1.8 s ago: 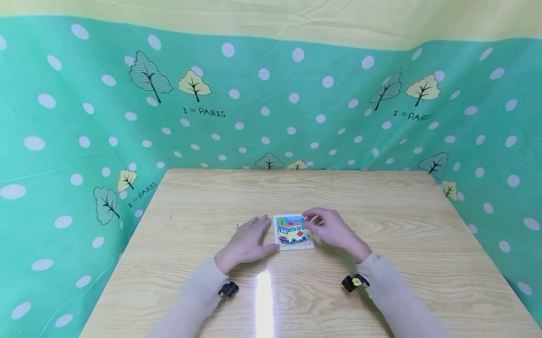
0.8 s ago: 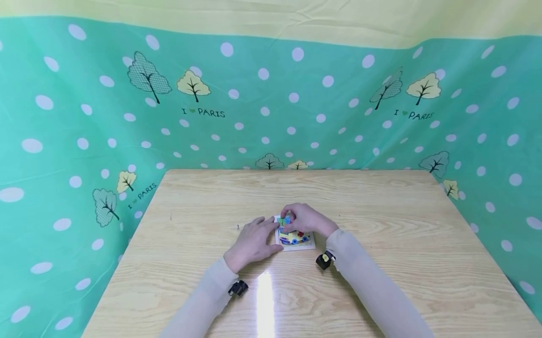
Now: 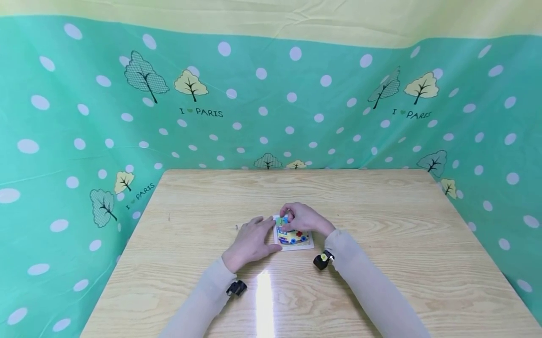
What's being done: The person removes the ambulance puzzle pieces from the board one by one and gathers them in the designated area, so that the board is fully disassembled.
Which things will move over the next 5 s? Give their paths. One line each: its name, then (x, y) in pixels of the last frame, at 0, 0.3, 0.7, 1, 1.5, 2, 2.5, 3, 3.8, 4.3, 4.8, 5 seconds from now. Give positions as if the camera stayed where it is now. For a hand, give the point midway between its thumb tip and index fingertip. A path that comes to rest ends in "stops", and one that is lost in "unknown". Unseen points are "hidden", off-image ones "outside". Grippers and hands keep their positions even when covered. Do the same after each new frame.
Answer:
green and blue corner puzzle piece: (281, 222) (282, 222) (281, 221) (281, 221) (280, 220) (281, 219) (287, 218) (304, 213) (335, 205) (348, 204) stops
right hand: (278, 226) (278, 226) (277, 223) (276, 223) (276, 223) (278, 221) (286, 218) (303, 214) (335, 206) (349, 205) stops

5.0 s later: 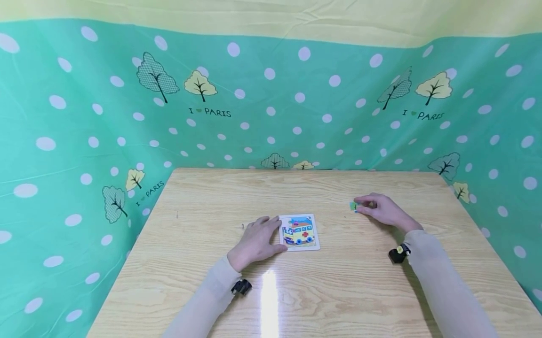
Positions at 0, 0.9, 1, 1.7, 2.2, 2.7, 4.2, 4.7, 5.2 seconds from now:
right hand: (355, 205) (334, 207) (329, 208) (296, 219) (284, 223) (285, 224) (293, 220) (295, 218) (306, 214)

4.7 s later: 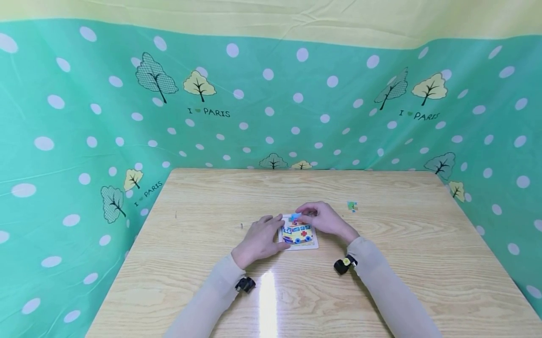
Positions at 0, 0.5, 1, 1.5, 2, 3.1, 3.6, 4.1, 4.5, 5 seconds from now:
blue and red edge puzzle piece: (296, 217) (304, 215) (324, 210) (345, 206) (361, 204) (365, 205) stops
right hand: (294, 217) (304, 214) (325, 208) (347, 204) (363, 201) (368, 203) (369, 202) (361, 203) (346, 208) (327, 217)

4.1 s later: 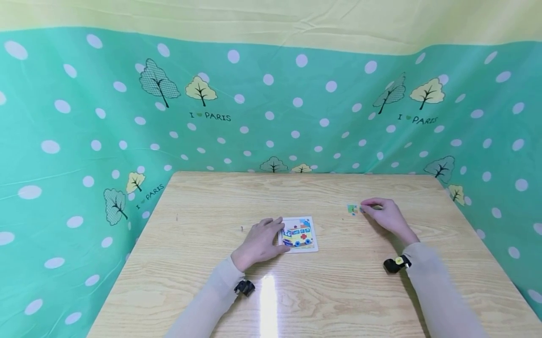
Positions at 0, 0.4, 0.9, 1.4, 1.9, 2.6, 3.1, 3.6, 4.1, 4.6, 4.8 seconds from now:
right hand: (361, 206) (346, 211) (327, 219) (309, 222) (301, 223) (299, 223) (298, 223) (298, 220) (301, 228) stops

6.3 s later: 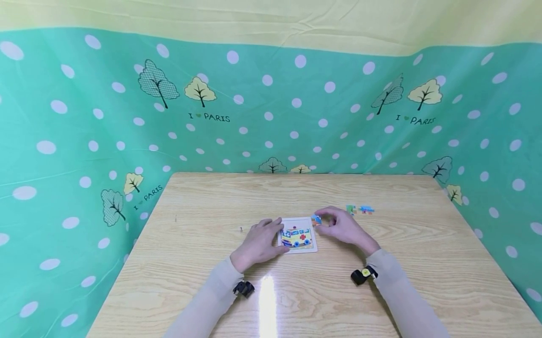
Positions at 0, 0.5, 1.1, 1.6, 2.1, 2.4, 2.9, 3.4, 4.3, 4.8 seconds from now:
blue corner puzzle piece: (317, 220) (324, 219) (337, 216) (353, 213) (368, 207) (379, 207) (381, 210) (381, 210) hidden hidden
right hand: (313, 223) (320, 222) (335, 220) (351, 216) (366, 210) (376, 209) (378, 210) (378, 210) (368, 213) (349, 219)

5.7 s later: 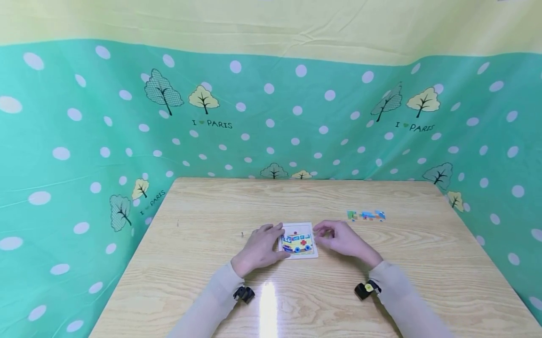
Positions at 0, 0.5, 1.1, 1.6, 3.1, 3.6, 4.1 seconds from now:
right hand: (313, 238) (292, 241) (284, 243) (285, 244) (285, 241) (285, 238) (288, 235)

